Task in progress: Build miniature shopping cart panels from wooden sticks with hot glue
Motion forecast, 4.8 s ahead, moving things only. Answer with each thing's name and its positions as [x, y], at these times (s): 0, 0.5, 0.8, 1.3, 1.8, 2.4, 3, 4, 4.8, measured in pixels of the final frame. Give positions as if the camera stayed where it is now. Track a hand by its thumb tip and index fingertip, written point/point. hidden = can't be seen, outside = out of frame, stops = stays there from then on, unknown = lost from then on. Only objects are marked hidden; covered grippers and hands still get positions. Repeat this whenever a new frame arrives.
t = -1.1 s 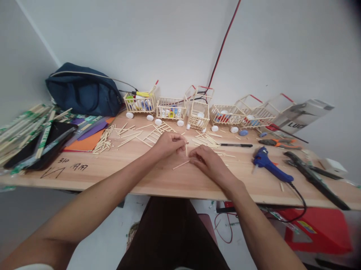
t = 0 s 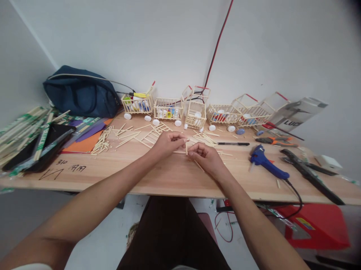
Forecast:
small wooden stick frame: [186, 143] [185, 143] [185, 143] [187, 143] [187, 144] [186, 145] [186, 145] [178, 140] [179, 136]
left hand: [188, 141]/[187, 143] [187, 139]/[186, 142] [190, 140]/[188, 144] [191, 143]/[188, 143] [189, 143]/[188, 144] [187, 143]/[186, 144] [186, 144]/[186, 144] [179, 136]/[177, 137] [180, 139]/[177, 138]
right hand: [189, 153]/[190, 153] [190, 156]/[189, 158] [191, 150]/[190, 153] [190, 151]/[191, 154] [190, 152]/[189, 154] [192, 151]/[192, 154] [191, 151]/[191, 154] [185, 147]/[187, 152] [240, 158]/[238, 160]

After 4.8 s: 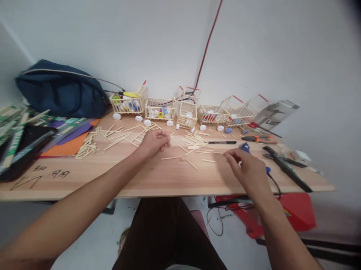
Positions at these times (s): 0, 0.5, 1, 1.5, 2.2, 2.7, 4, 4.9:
blue hot glue gun: [247, 151] [252, 156] [233, 146] [191, 124] [185, 128] [183, 129] [180, 130] [181, 132]
left hand: [172, 140]/[170, 138] [174, 140]/[170, 139] [174, 138]/[171, 139] [170, 134]/[168, 135] [170, 133]/[168, 136] [169, 133]/[167, 136] stops
right hand: [229, 156]/[227, 158] [253, 163]/[255, 154] unknown

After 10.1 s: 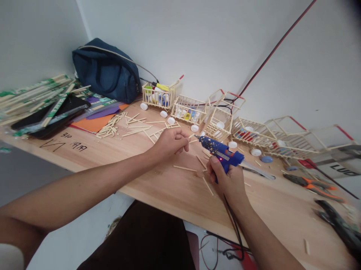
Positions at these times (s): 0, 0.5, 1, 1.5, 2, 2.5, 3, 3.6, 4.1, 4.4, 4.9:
blue hot glue gun: [222, 154] [221, 154] [224, 155] [224, 156] [213, 158] [261, 176] [286, 208] [286, 210] stops
short wooden stick: [208, 186] [208, 186] [208, 186] [208, 186] [208, 186] [208, 186] [208, 186] [208, 186] [206, 170] [202, 141] [201, 144]
right hand: [211, 157]/[212, 173] [210, 158]/[212, 173] [212, 159]/[213, 174] [208, 163]/[209, 168] [208, 164]/[212, 162] [258, 184]/[263, 176] [284, 214]/[287, 209] [245, 190]/[246, 190] [210, 169]/[211, 174] [203, 144]/[204, 145] [203, 146]/[203, 150]

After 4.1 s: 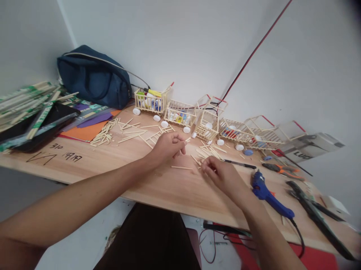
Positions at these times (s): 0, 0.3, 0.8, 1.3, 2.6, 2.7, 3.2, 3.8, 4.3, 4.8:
short wooden stick: [201, 167] [196, 141] [195, 145] stops
right hand: [205, 166]/[205, 171] [197, 144]/[197, 145] [197, 146]/[197, 150] [195, 146]/[195, 150] stops

